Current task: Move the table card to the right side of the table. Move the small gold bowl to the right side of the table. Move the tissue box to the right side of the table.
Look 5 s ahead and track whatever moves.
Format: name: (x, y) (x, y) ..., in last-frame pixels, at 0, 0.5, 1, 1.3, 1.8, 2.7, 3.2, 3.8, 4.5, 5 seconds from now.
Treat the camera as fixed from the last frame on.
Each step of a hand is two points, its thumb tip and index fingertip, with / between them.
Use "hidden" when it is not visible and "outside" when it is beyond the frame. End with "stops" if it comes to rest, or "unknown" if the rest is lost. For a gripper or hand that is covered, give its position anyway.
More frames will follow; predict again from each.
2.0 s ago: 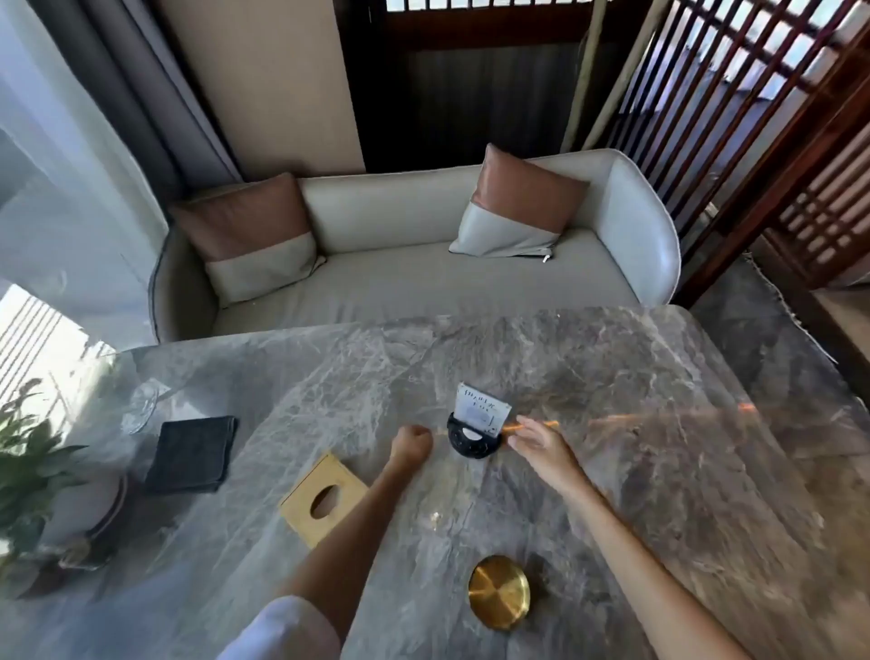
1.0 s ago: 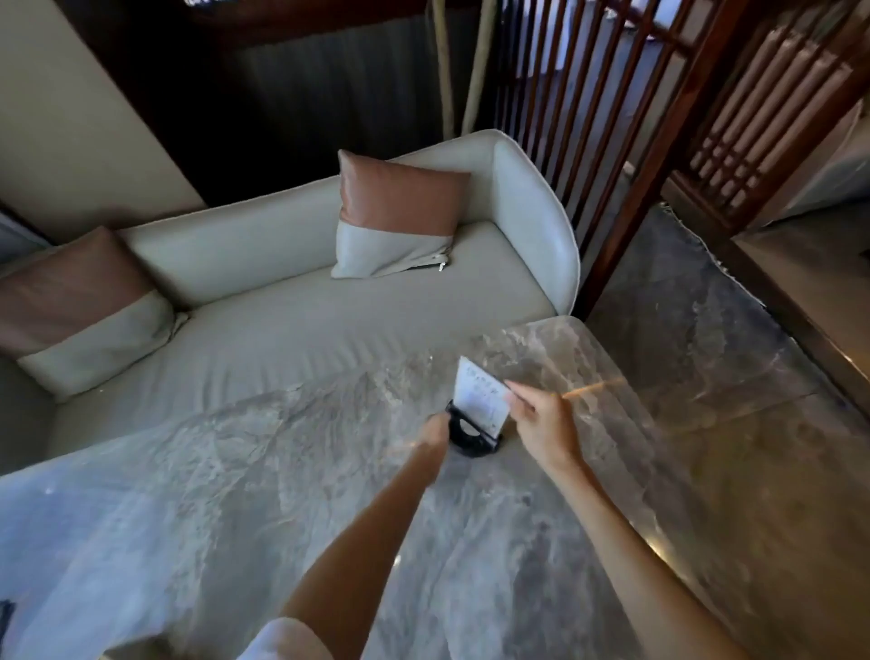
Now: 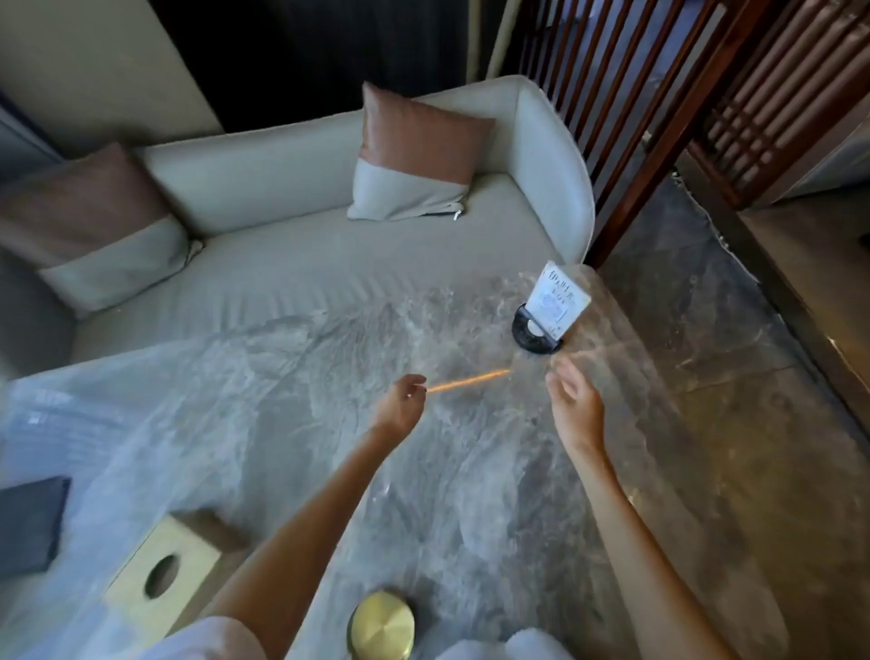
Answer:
small gold bowl: (381, 627) (381, 627) (381, 627) (410, 627) (635, 605) stops
tan tissue box: (171, 574) (171, 574) (171, 574) (171, 574) (171, 574) (171, 574) (171, 574) (171, 574) (145, 593) (529, 472)
left hand: (420, 394)/(425, 387) (298, 646)/(318, 617) outside/(340, 639) outside/(399, 659) (668, 641)/(645, 616) (409, 609)/(414, 584) (220, 653)/(242, 619) (114, 606)/(111, 601) (130, 595)/(125, 587) (516, 466)/(489, 427)
right hand: (549, 379)/(559, 363) (434, 619)/(436, 601) (417, 631)/(424, 604) (431, 634)/(415, 619) (660, 607)/(648, 590) (520, 579)/(514, 559) (363, 595)/(368, 571) (164, 570)/(203, 525) (161, 574)/(192, 537) (553, 477)/(555, 459)

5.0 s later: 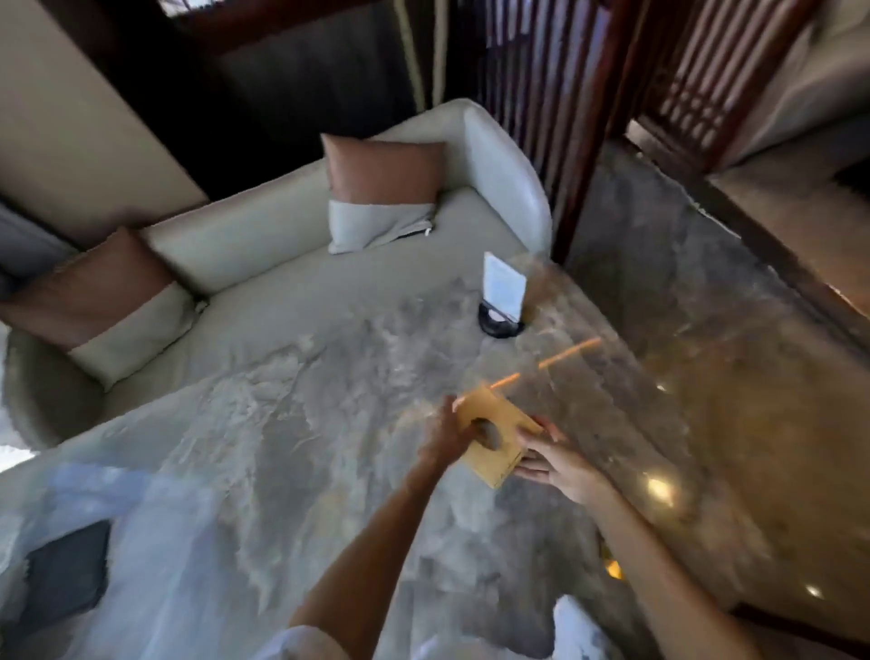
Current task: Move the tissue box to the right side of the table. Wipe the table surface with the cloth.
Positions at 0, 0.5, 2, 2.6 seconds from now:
tan tissue box: (492, 434) (552, 407) (574, 393) (574, 393)
left hand: (481, 432)/(457, 404) (562, 388)/(521, 391) (178, 641)/(183, 623) outside
right hand: (513, 434)/(518, 422) (584, 406)/(591, 404) (287, 572)/(305, 526) (53, 602)/(81, 557)

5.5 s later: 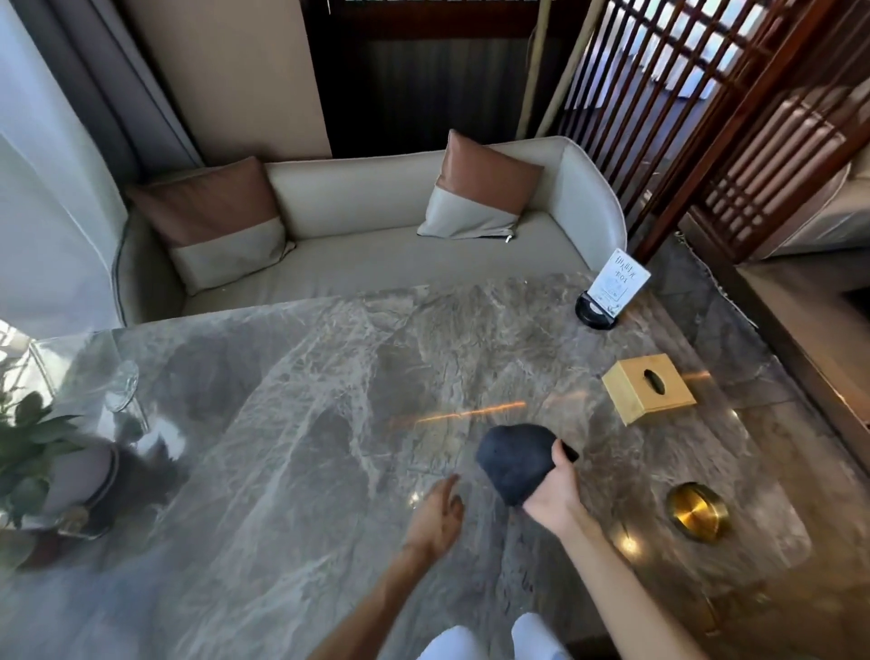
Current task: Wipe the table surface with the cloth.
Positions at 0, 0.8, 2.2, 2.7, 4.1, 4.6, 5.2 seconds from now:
dark blue cloth: (519, 460) (456, 373) (430, 416) (410, 429) (435, 442) (469, 455) (429, 345)
left hand: (459, 497)/(457, 475) (365, 508)/(330, 492) stops
right hand: (551, 438)/(509, 452) (456, 377)/(449, 365) (399, 432)/(414, 410) (387, 459)/(377, 427) (427, 479)/(402, 456) (479, 489)/(451, 485) (399, 350)/(397, 330)

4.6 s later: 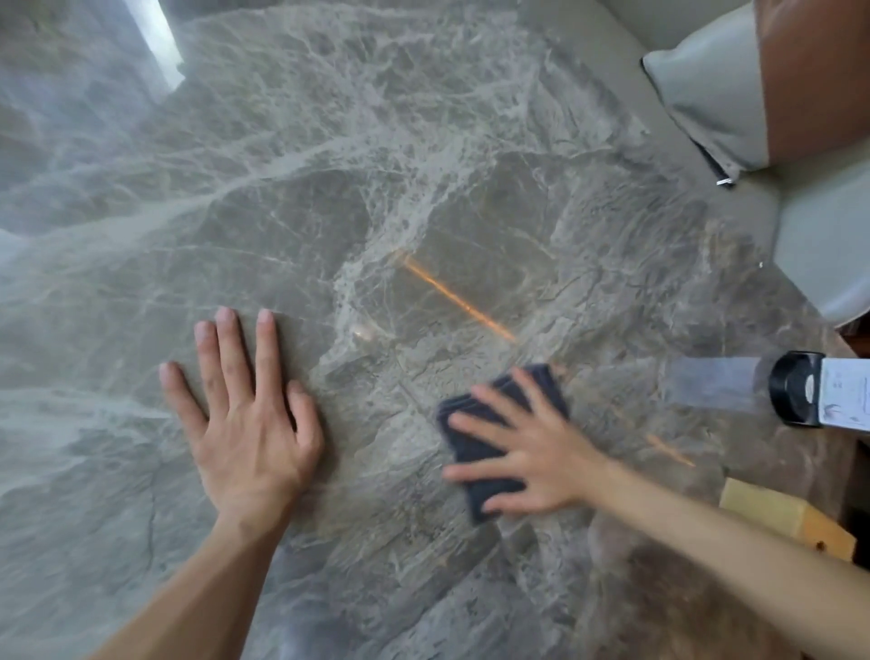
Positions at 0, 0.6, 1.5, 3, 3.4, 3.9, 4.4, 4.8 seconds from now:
dark blue cloth: (502, 438) (590, 225) (430, 230) (599, 351) (519, 478) (509, 516) (514, 493) (374, 298)
left hand: (291, 388)/(258, 316) (291, 387)/(257, 318) (290, 392)/(256, 324) (291, 390)/(257, 323) (286, 406)/(264, 309) (270, 426)/(273, 255) stops
right hand: (476, 496)/(441, 453) (546, 189)/(566, 153) (378, 266)/(370, 209) (570, 323)/(598, 294) (478, 454)/(515, 421) (498, 467)/(542, 459) (507, 440)/(550, 438) (313, 291)/(333, 240)

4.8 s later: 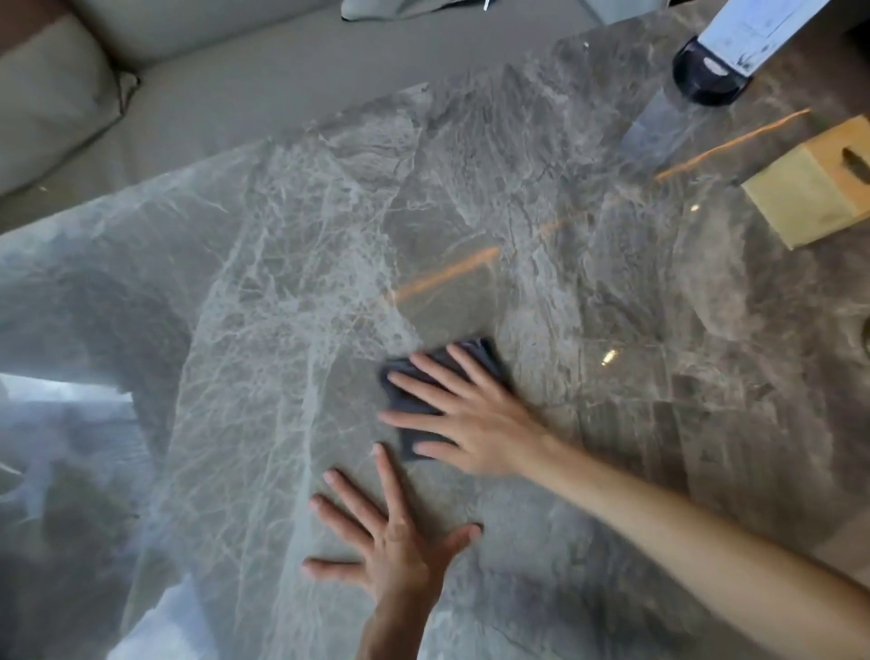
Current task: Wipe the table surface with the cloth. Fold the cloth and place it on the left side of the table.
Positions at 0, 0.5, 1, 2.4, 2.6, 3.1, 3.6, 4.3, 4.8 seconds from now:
dark blue cloth: (443, 396) (556, 380) (572, 267) outside outside outside (30, 428) (184, 489) (184, 484)
right hand: (415, 437)/(386, 402) (536, 425)/(504, 394) (552, 300)/(532, 263) unknown

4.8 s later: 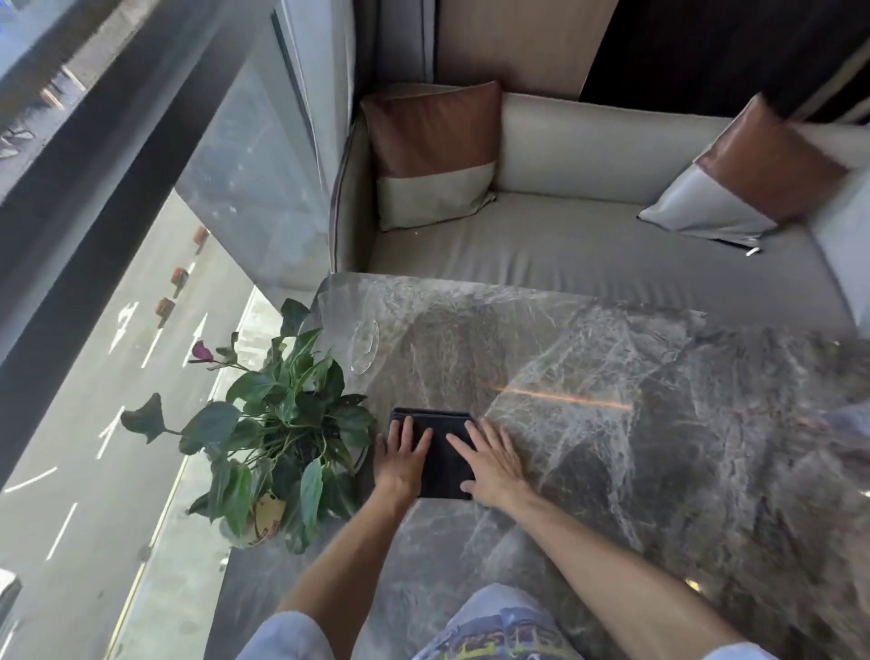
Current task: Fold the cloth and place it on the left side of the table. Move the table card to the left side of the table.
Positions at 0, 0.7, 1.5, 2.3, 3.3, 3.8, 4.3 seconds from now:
dark blue cloth: (438, 453) (423, 442) stops
left hand: (414, 479)/(424, 427) (646, 550)/(634, 508) outside/(835, 650) outside unknown
right hand: (462, 484)/(451, 430) (811, 622)/(798, 599) outside outside outside outside outside

